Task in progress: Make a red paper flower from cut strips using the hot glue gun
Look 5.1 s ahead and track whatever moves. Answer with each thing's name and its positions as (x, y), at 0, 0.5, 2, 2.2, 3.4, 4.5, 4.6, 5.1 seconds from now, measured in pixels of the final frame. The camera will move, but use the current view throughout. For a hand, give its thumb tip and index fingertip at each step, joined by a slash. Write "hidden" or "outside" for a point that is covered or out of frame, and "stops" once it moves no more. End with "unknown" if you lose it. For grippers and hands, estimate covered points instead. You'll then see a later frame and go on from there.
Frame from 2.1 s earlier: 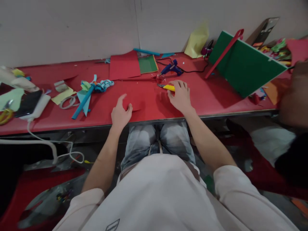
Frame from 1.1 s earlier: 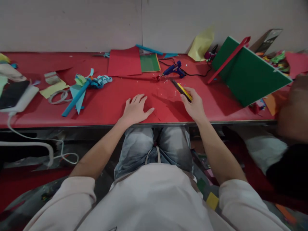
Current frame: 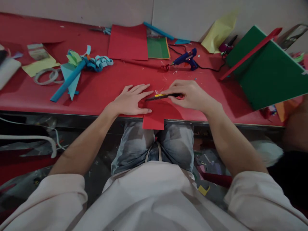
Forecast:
yellow utility knife: (164, 96) (194, 75) (194, 92) (194, 84) (192, 92) stops
red paper strip: (154, 107) (154, 105) (154, 105) (154, 105) (161, 102) (156, 99) (156, 99) (156, 102)
left hand: (150, 110)/(153, 92) (151, 109)/(151, 88) (150, 112)/(151, 89) (150, 112)/(148, 85) (155, 110)/(148, 104) (151, 93)/(151, 90) (152, 95)/(153, 91) (154, 97)/(154, 94)
right hand: (170, 96)/(160, 94) (197, 77)/(191, 71) (195, 94)/(186, 91) (197, 92)/(190, 81) (172, 101)/(170, 102) (164, 95)/(158, 88) (163, 93)/(158, 91) (158, 96)/(156, 96)

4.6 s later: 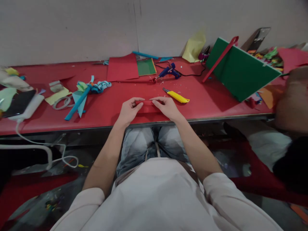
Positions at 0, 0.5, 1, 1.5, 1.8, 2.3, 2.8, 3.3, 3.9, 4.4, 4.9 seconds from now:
left hand: (143, 104)/(144, 101) (145, 105)/(146, 103) (147, 103)/(147, 104) (148, 104)/(147, 102) (146, 100)/(147, 102) (150, 110)/(148, 97) (146, 104)/(143, 101) (146, 107)/(143, 99) (144, 105)/(146, 103) (148, 108)/(147, 103) (147, 104)/(146, 104)

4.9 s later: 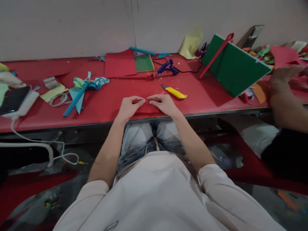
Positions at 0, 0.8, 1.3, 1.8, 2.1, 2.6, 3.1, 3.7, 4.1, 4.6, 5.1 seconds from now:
red paper strip: (146, 107) (147, 108) (147, 108) (145, 105) (147, 102) (147, 102) (145, 98) (144, 101) stops
left hand: (145, 100)/(145, 101) (146, 102)/(146, 102) (147, 104)/(146, 102) (141, 95)/(144, 99) (146, 104)/(144, 96) (145, 101)/(144, 99) (144, 100)/(140, 93) (143, 97)/(140, 95) (143, 99)/(141, 97) (141, 97)/(140, 96) (145, 99)/(141, 97)
right hand: (148, 102)/(145, 99) (147, 103)/(146, 104) (147, 104)/(146, 104) (149, 98)/(145, 99) (153, 95)/(148, 93) (150, 97)/(146, 100) (148, 103)/(145, 95) (147, 100)/(145, 96) (148, 98)/(145, 96) (147, 100)/(145, 96) (147, 99)/(146, 98)

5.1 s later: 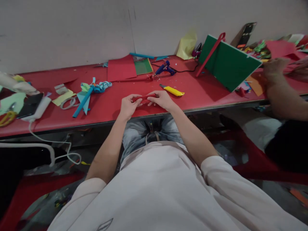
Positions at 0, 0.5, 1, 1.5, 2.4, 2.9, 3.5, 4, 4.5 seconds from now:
left hand: (145, 97)/(141, 96) (146, 98)/(143, 99) (142, 93)/(143, 97) (145, 96)/(143, 98) (146, 100)/(144, 101) (142, 97)/(144, 97) (144, 98)/(142, 99) (140, 93)/(139, 95) (144, 97)/(143, 97)

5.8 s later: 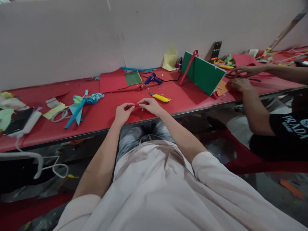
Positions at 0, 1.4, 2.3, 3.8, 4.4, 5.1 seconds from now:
yellow utility knife: (160, 98) (160, 98) (159, 93) (169, 95) stops
red paper strip: (137, 108) (136, 102) (132, 98) (143, 105) stops
left hand: (135, 106)/(134, 105) (136, 98)/(133, 97) (132, 92)/(136, 92) (139, 102)/(140, 104) (140, 105)/(139, 104) (141, 105)/(139, 102)
right hand: (139, 105)/(137, 104) (141, 99)/(141, 100) (163, 95)/(161, 93) (146, 101)/(148, 100) (147, 104)/(145, 102) (146, 103)/(144, 101)

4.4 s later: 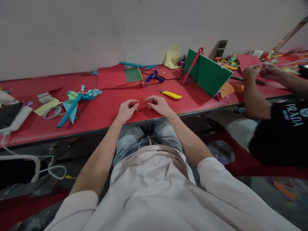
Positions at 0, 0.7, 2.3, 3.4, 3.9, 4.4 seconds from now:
red paper flower with stem: (124, 87) (124, 87) (122, 74) (122, 104) stops
left hand: (139, 104)/(139, 103) (141, 104)/(139, 101) (131, 75)/(130, 69) (140, 100)/(138, 94) (141, 101)/(139, 97) (137, 99)/(139, 100)

